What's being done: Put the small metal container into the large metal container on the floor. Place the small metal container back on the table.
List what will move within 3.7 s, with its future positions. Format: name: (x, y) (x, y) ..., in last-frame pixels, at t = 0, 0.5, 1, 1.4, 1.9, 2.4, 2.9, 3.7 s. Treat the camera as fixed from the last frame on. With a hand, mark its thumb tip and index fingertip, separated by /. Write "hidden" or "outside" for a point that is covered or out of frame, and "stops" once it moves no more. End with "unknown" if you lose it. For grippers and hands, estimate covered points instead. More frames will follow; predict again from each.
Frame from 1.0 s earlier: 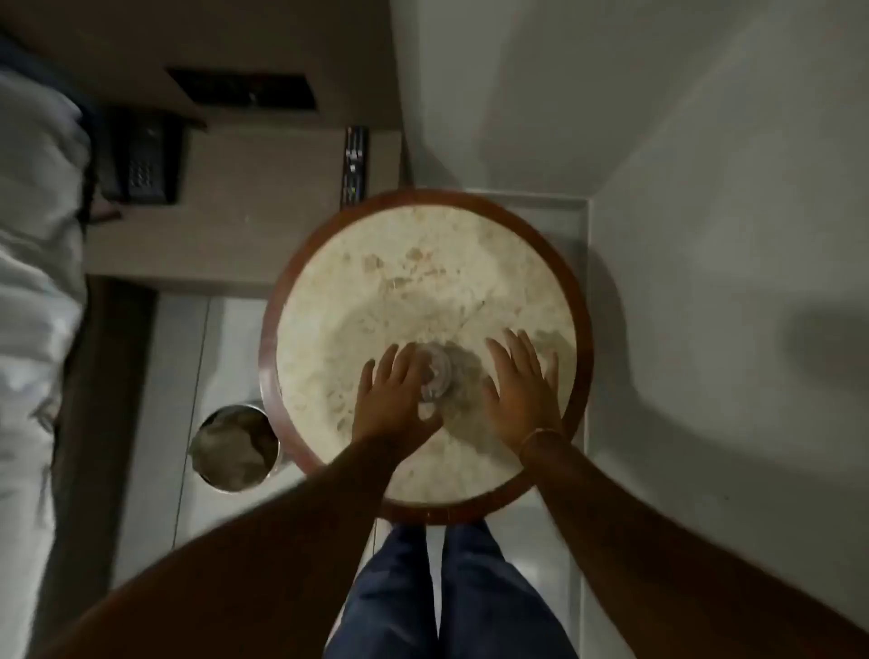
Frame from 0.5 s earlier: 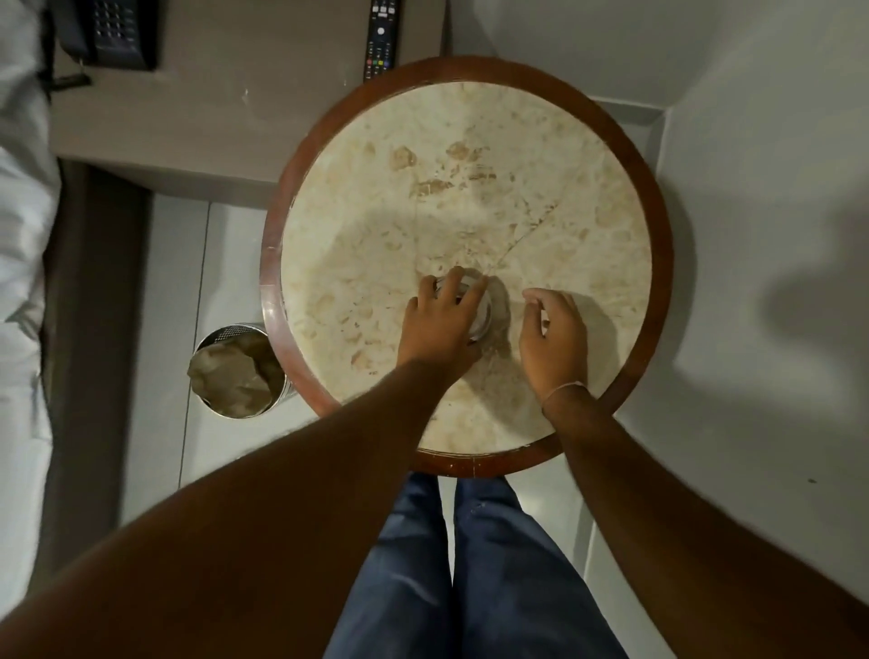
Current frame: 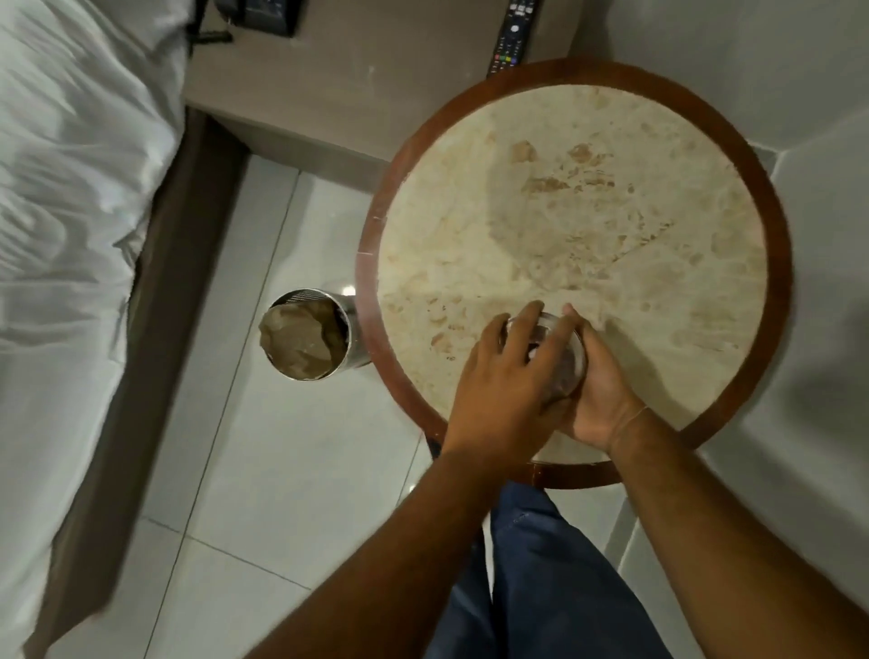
small round metal container (ashtray bowl): (554, 361) (362, 354) (225, 350) (220, 348) (251, 356) (310, 347) (455, 339) (575, 303)
shiny metal lid with a center hole: (542, 355) (313, 443) (233, 506) (236, 520) (226, 505) (245, 415) (441, 337) (570, 297)
left hand: (571, 396)/(563, 311) (364, 455)/(300, 400) (274, 493)/(202, 473) (270, 501)/(202, 495) (261, 489)/(192, 482) (279, 418)/(220, 375) (481, 367)/(440, 283) (586, 339)/(582, 273)
right hand: (569, 308)/(516, 326) (366, 299)/(338, 336) (201, 377)/(219, 329) (207, 378)/(210, 329) (243, 384)/(243, 336) (289, 310)/(298, 335) (463, 293)/(427, 323) (628, 278)/(644, 255)

